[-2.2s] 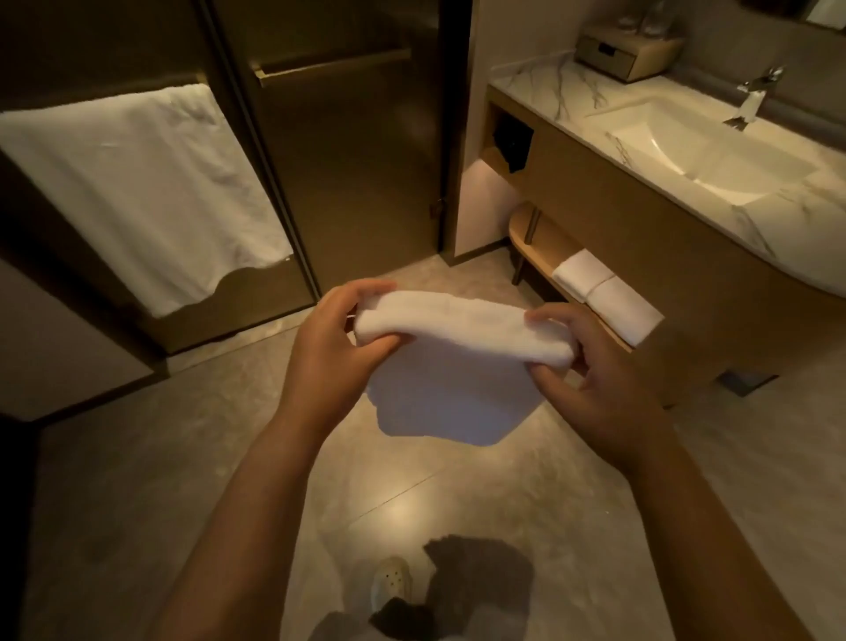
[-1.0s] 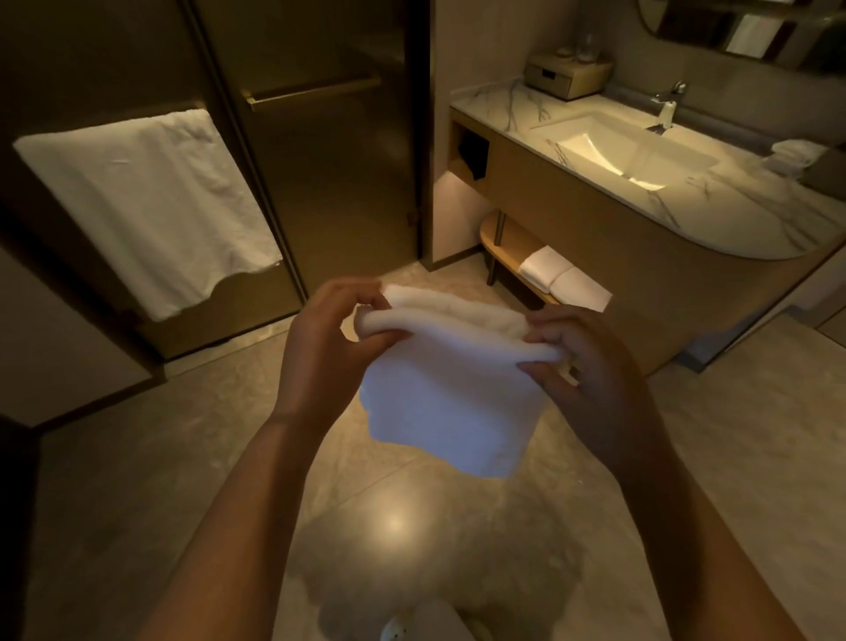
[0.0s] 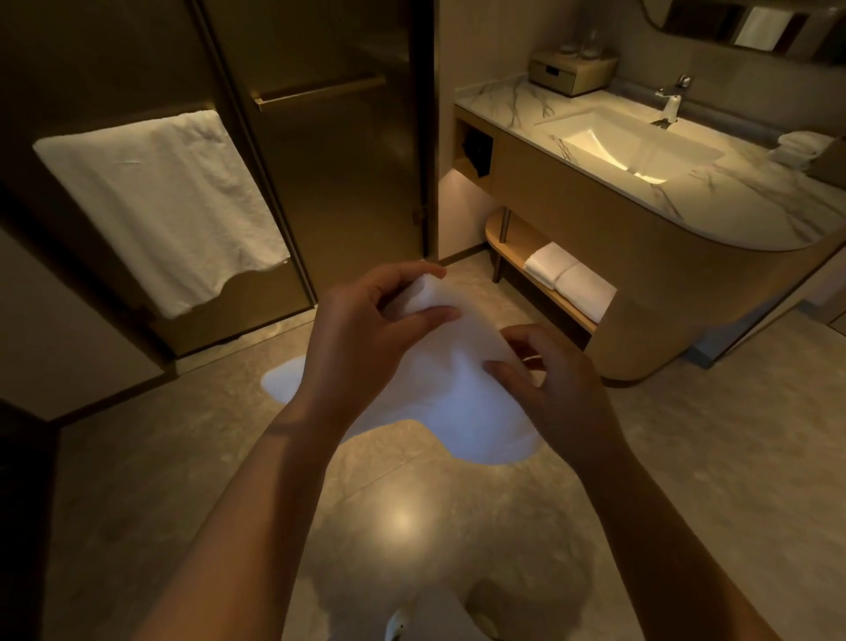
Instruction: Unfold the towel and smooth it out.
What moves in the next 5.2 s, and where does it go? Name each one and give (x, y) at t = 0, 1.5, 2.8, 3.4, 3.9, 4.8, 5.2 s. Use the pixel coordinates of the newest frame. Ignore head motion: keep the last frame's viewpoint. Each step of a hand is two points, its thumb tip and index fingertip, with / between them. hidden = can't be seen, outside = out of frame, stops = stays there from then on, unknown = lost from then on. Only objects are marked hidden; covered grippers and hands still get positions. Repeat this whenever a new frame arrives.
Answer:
white towel: (443, 377) (430, 396) (434, 379) (436, 378) (427, 371) (419, 392) (419, 393)
left hand: (448, 304)/(443, 262) (429, 328)/(426, 313) (422, 334)/(415, 319) (418, 333)/(413, 319) (413, 311)/(410, 298) (395, 311)/(414, 299) (421, 312)/(418, 300)
right hand: (485, 358)/(489, 339) (470, 300)/(465, 279) (465, 332)/(458, 296) (453, 327)/(439, 301) (461, 310)/(467, 298) (409, 343)/(429, 310) (431, 328)/(430, 319)

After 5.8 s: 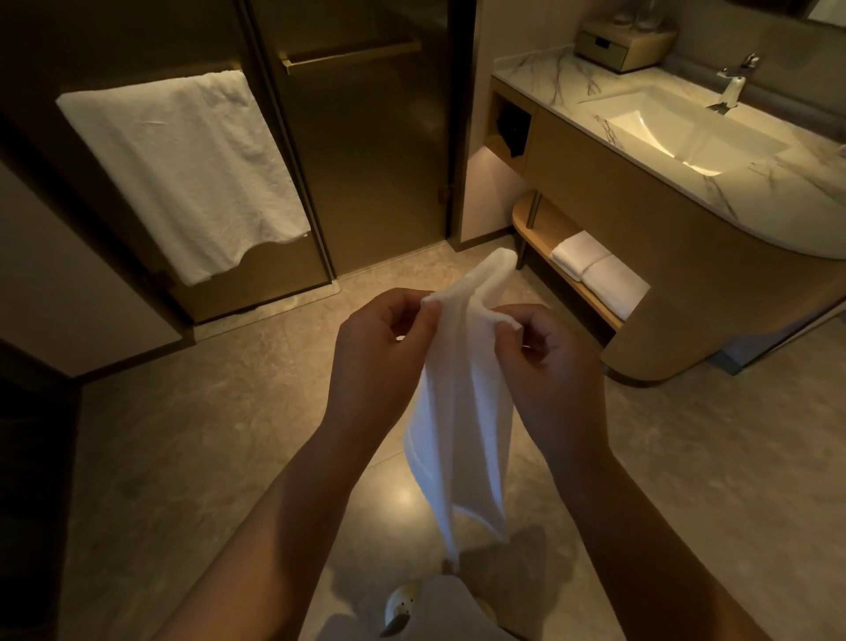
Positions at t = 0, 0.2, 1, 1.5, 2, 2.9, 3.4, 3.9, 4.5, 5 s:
white towel: (463, 397) (469, 388) (455, 385) (442, 415) (479, 404) (484, 409) (509, 383) (457, 419) (506, 377) (483, 424)
left hand: (431, 298)/(446, 300) (401, 280)/(417, 284) (443, 302)/(460, 300) (431, 302)/(445, 289) (467, 306)/(477, 306) (473, 318)/(476, 313) (445, 311)/(455, 320) (465, 313)/(469, 309) (445, 324)/(445, 332) (484, 310)/(486, 306)
right hand: (500, 318)/(487, 313) (548, 313)/(536, 300) (499, 331)/(500, 296) (462, 313)/(459, 307) (494, 293)/(484, 290) (521, 298)/(517, 296) (573, 279)/(571, 278) (481, 343)/(478, 308) (578, 272)/(570, 261) (490, 324)/(493, 292)

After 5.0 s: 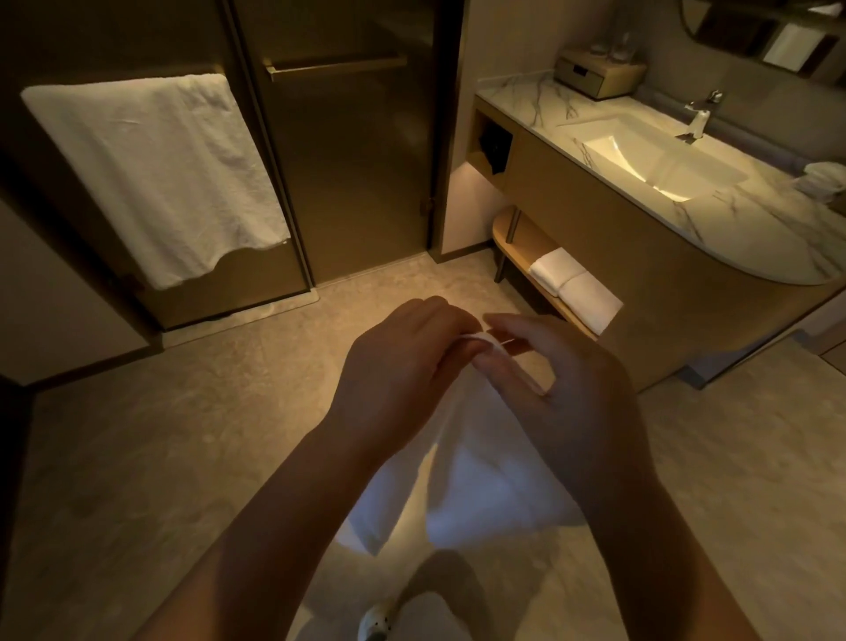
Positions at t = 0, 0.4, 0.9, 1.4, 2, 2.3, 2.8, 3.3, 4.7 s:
white towel: (469, 449) (426, 429) (448, 428) (428, 431) (435, 426) (445, 420) (426, 432) (426, 446) (454, 439)
left hand: (472, 333)/(473, 328) (443, 350)/(424, 339) (454, 341)/(436, 342) (445, 344)/(418, 341) (446, 347)/(429, 330) (428, 331)/(434, 318) (445, 331)/(442, 314) (447, 341)/(451, 311) (365, 342)/(371, 338)
right hand: (478, 348)/(481, 315) (479, 336)/(462, 314) (478, 353)/(467, 327) (485, 342)/(471, 320) (479, 336)/(467, 326) (478, 328)/(466, 317) (469, 328)/(471, 321) (460, 326)/(459, 315) (535, 355)/(528, 342)

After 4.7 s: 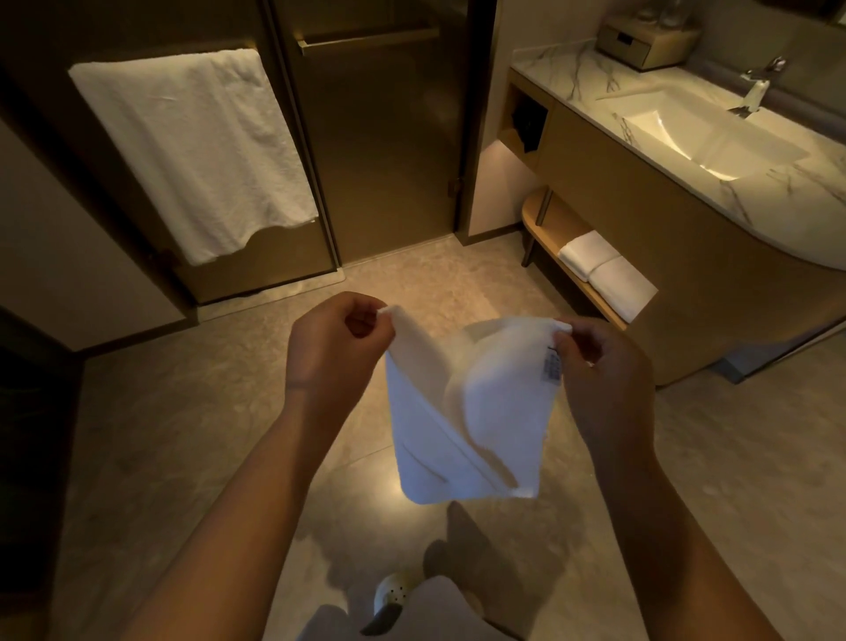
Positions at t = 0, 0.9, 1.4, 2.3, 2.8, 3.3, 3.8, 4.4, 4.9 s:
white towel: (472, 410) (502, 421) (514, 415) (463, 269) (477, 216) (487, 178) (441, 156) (430, 136) (425, 132)
left hand: (386, 311)/(392, 307) (358, 333)/(358, 331) (388, 337)/(386, 337) (390, 221)/(390, 224) (411, 182)/(412, 186) (418, 153)/(419, 157) (385, 138)/(386, 141) (375, 130)/(376, 134) (370, 123)/(371, 125)
right hand: (559, 331)/(552, 317) (668, 343)/(664, 333) (656, 354)/(657, 342) (545, 233)/(545, 229) (545, 189)/(542, 188) (532, 151)/(530, 151) (492, 129)/(489, 131) (473, 115)/(468, 118) (457, 109)/(455, 111)

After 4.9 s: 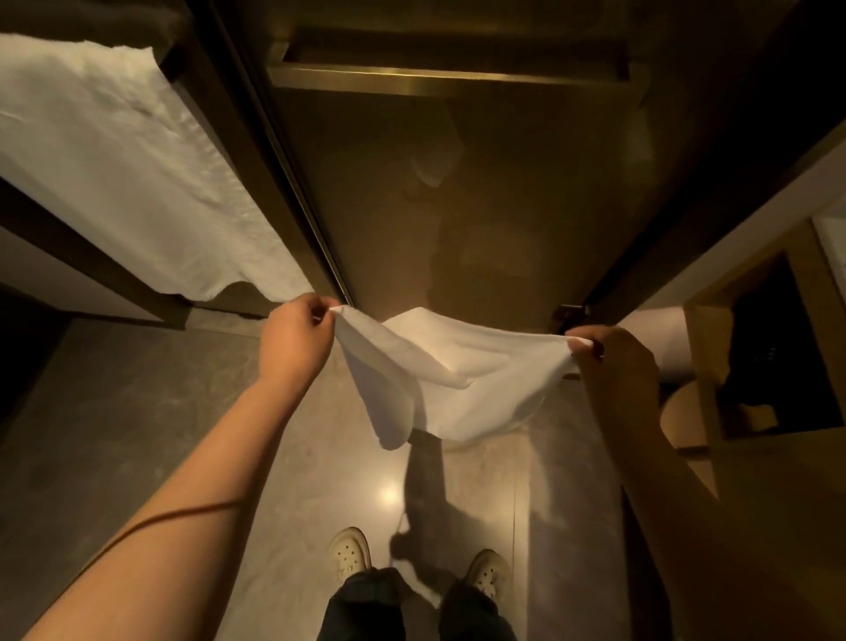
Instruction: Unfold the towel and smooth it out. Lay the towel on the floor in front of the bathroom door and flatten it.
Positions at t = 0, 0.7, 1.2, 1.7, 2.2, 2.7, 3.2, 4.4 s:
white towel: (449, 374) (427, 373) (428, 418) (434, 417) (433, 413) (438, 411) (431, 422) (428, 438)
left hand: (330, 307)/(339, 305) (362, 338)/(367, 335) (385, 391)/(389, 390) (392, 422)/(396, 419) (409, 393)/(402, 394) (402, 393)/(403, 384) (394, 412)/(401, 408) (412, 423)/(419, 413)
right hand: (567, 344)/(564, 336) (502, 357)/(502, 355) (474, 406)/(473, 404) (475, 441)/(472, 440) (462, 415)/(467, 410) (473, 408)/(474, 403) (475, 426)/(472, 422) (467, 433)/(464, 423)

